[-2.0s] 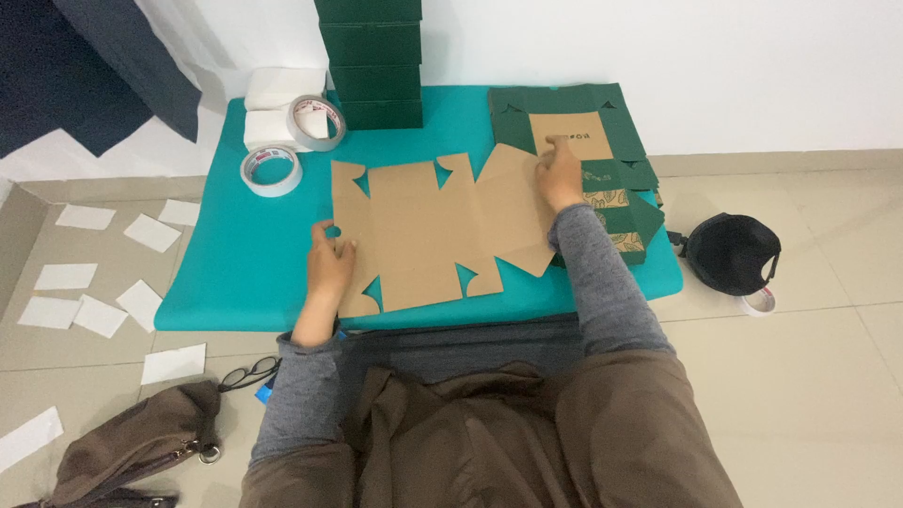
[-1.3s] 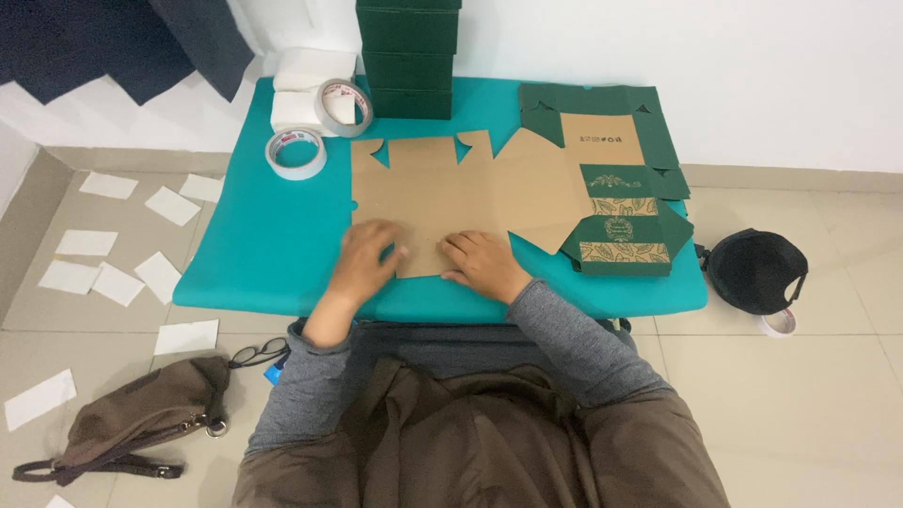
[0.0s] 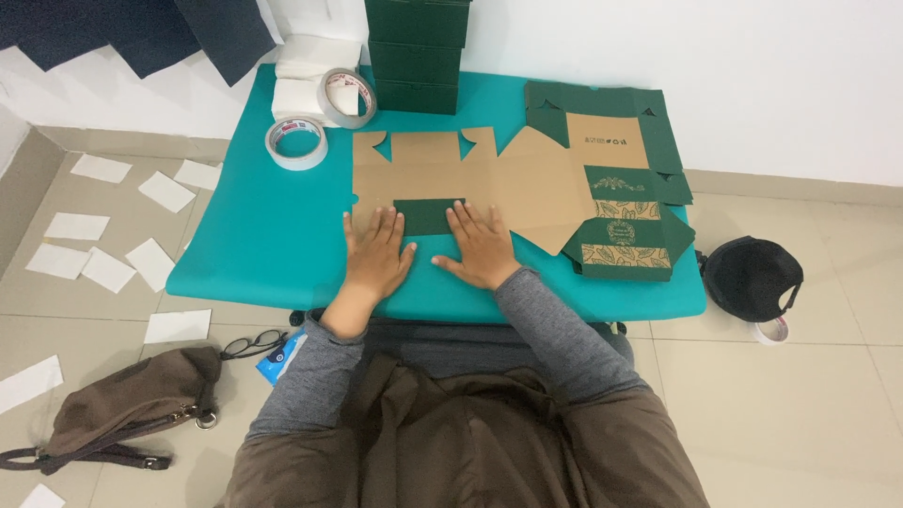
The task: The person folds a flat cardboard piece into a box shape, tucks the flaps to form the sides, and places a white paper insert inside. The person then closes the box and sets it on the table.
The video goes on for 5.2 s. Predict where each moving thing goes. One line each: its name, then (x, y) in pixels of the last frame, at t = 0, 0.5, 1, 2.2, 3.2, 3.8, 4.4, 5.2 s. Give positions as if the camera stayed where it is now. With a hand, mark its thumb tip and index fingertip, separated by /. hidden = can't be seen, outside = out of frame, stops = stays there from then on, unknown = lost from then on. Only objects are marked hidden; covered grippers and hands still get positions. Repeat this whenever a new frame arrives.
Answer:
left hand: (415, 243)/(401, 217) (409, 190)/(399, 179) (396, 157)/(392, 146) (394, 191)/(387, 168) (408, 260)/(418, 243) (409, 262)/(417, 245) (393, 282)/(354, 234) (390, 259)/(368, 224)
right hand: (429, 258)/(448, 212) (464, 186)/(465, 183) (469, 149)/(466, 145) (531, 203)/(553, 176) (495, 240)/(504, 219) (475, 254)/(471, 217) (475, 267)/(469, 229) (475, 266)/(462, 240)

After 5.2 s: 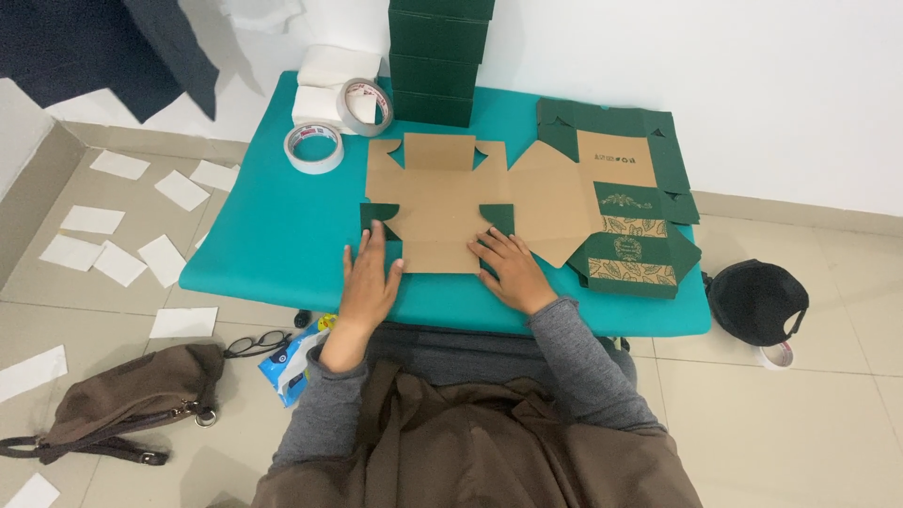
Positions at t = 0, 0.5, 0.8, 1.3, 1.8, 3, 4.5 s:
green and brown cardboard box blank: (468, 202) (468, 201) (469, 200) (473, 201) (474, 215) (470, 213) (492, 232)
left hand: (398, 259)/(378, 224) (402, 240)/(376, 216) (380, 186)/(361, 166) (378, 154)/(360, 138) (385, 204)/(377, 178) (406, 257)/(392, 224) (450, 195)/(451, 169)
right hand: (480, 271)/(468, 245) (478, 271)/(468, 247) (479, 272)/(470, 248) (481, 272)/(471, 248) (504, 277)/(485, 259) (524, 258)/(501, 248) (529, 252)/(535, 218)

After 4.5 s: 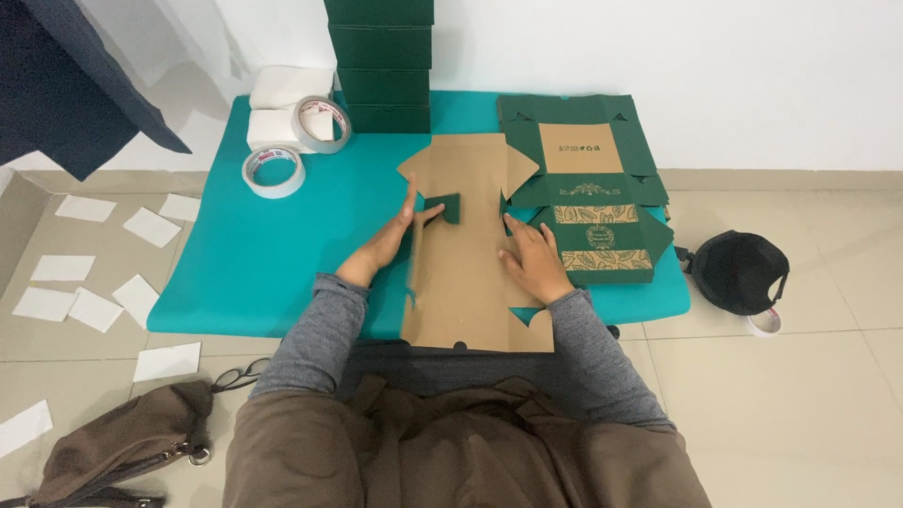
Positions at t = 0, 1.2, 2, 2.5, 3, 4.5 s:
green and brown cardboard box blank: (464, 237) (448, 246) (447, 248) (445, 248) (445, 248) (444, 236)
left hand: (414, 206)/(416, 178) (387, 246)/(381, 206) (395, 324)/(387, 273) (418, 392)/(382, 297) (414, 361)/(371, 288) (500, 241)/(473, 218)
right hand: (504, 253)/(507, 217) (499, 253)/(490, 219) (497, 330)/(511, 264) (529, 371)/(520, 267) (544, 356)/(525, 276) (506, 284)/(499, 256)

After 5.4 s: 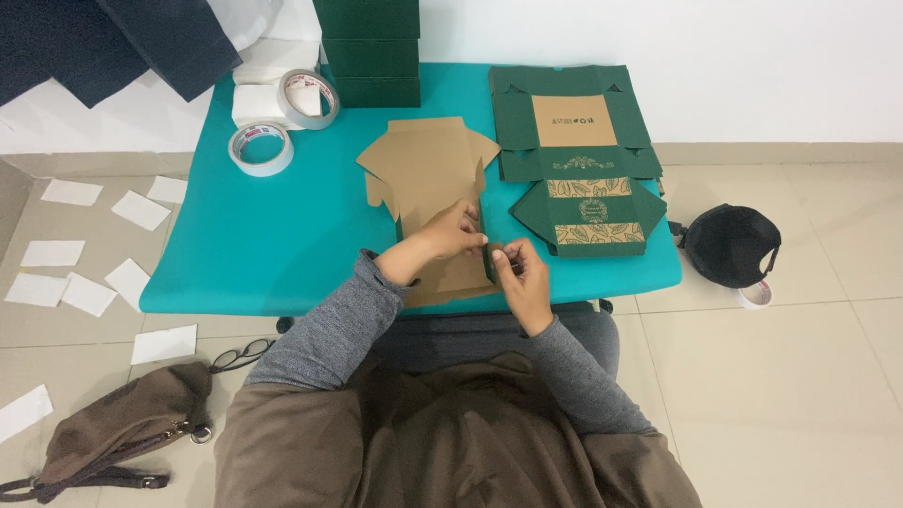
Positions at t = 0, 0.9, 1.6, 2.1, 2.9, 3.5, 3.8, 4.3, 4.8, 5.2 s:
green and brown cardboard box blank: (436, 213) (435, 211) (435, 210) (428, 207) (431, 204) (427, 201) (420, 200) (414, 200) (407, 197) (402, 200)
left hand: (484, 242)/(477, 219) (486, 239)/(480, 213) (482, 238)/(482, 212) (357, 265)/(356, 247) (391, 272)/(399, 262) (395, 275)/(404, 264) (394, 271)/(398, 263) (393, 277)/(397, 268) (407, 275)/(408, 264) (396, 260)/(379, 238)
right hand: (499, 251)/(503, 257) (491, 240)/(497, 261) (489, 234)/(498, 246) (413, 265)/(389, 248) (422, 260)/(417, 239) (415, 254)/(407, 229) (412, 248)/(405, 224) (412, 248)/(402, 221) (409, 252)/(397, 223) (404, 256)/(392, 232)

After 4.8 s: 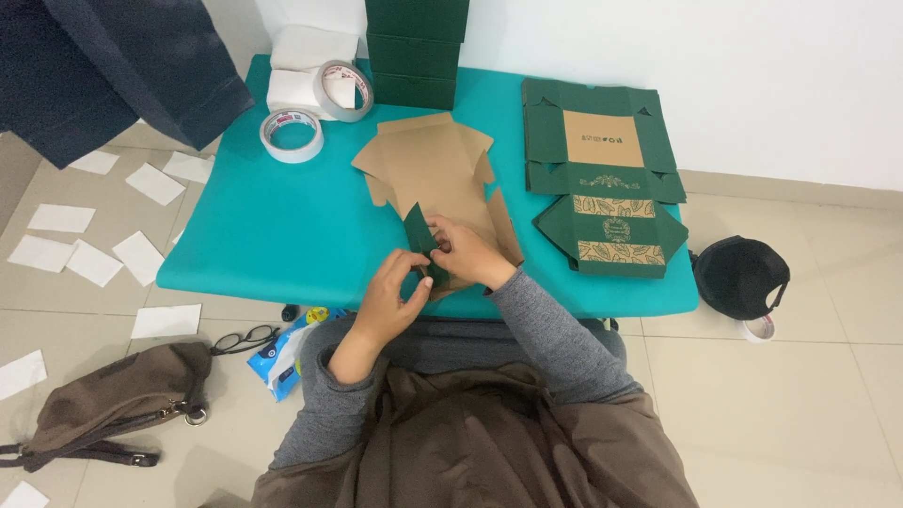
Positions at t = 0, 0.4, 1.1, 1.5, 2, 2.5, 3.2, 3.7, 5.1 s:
green and brown cardboard box blank: (436, 199) (430, 201) (434, 199) (442, 199) (440, 198) (442, 202) (441, 208) (438, 208) (452, 229)
left hand: (430, 277)/(431, 265) (418, 260)/(403, 237) (441, 284)/(399, 227) (403, 262)/(375, 205) (375, 159)/(372, 142) (357, 155)/(355, 130) (375, 197)/(372, 185) (376, 224)/(373, 219) (482, 284)/(478, 266)
right hand: (430, 254)/(420, 224) (426, 257)/(415, 232) (500, 248)/(499, 233) (517, 208)/(512, 201) (493, 144)/(500, 127) (509, 152)/(510, 140) (496, 191)/(496, 198) (493, 228)/(500, 228) (490, 256)/(485, 250)

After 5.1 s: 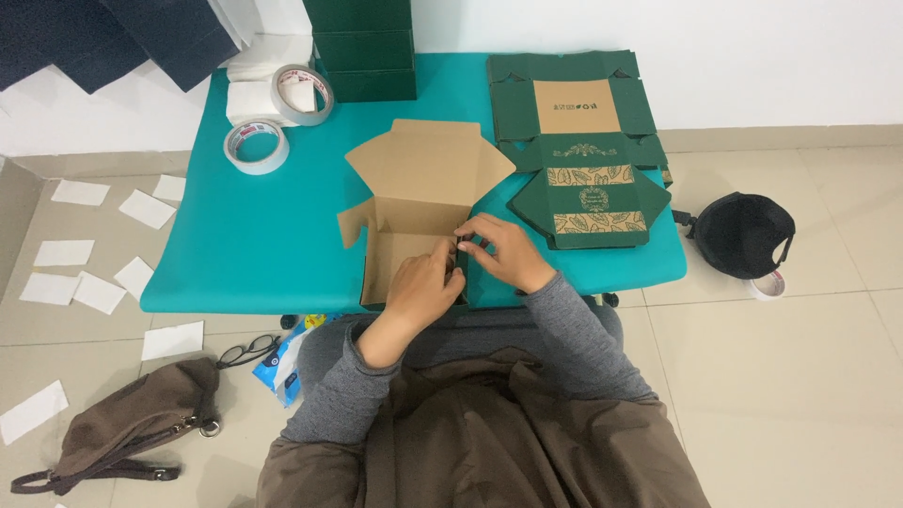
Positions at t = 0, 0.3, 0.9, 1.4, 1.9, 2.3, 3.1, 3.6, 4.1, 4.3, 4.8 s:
green and brown cardboard box blank: (422, 219) (422, 215) (425, 218) (427, 214) (435, 218) (434, 219) (445, 197) (443, 178) stops
left hand: (457, 270)/(454, 253) (454, 271)/(453, 256) (457, 271)/(454, 256) (464, 274)/(461, 259) (469, 277)/(464, 266) (467, 268)/(463, 259) (442, 294)/(439, 278) (418, 255)/(417, 251) (424, 249)/(417, 254) (422, 245)/(415, 259) (427, 251)/(420, 254)
right hand: (461, 242)/(456, 236) (468, 252)/(462, 252) (465, 244)/(459, 248) (469, 246)/(465, 251) (467, 251)/(463, 255) (475, 252)/(462, 238) (484, 218)/(480, 216) (478, 219)/(470, 214) (471, 223)/(457, 212) (470, 217)/(459, 218) (465, 216)/(458, 220)

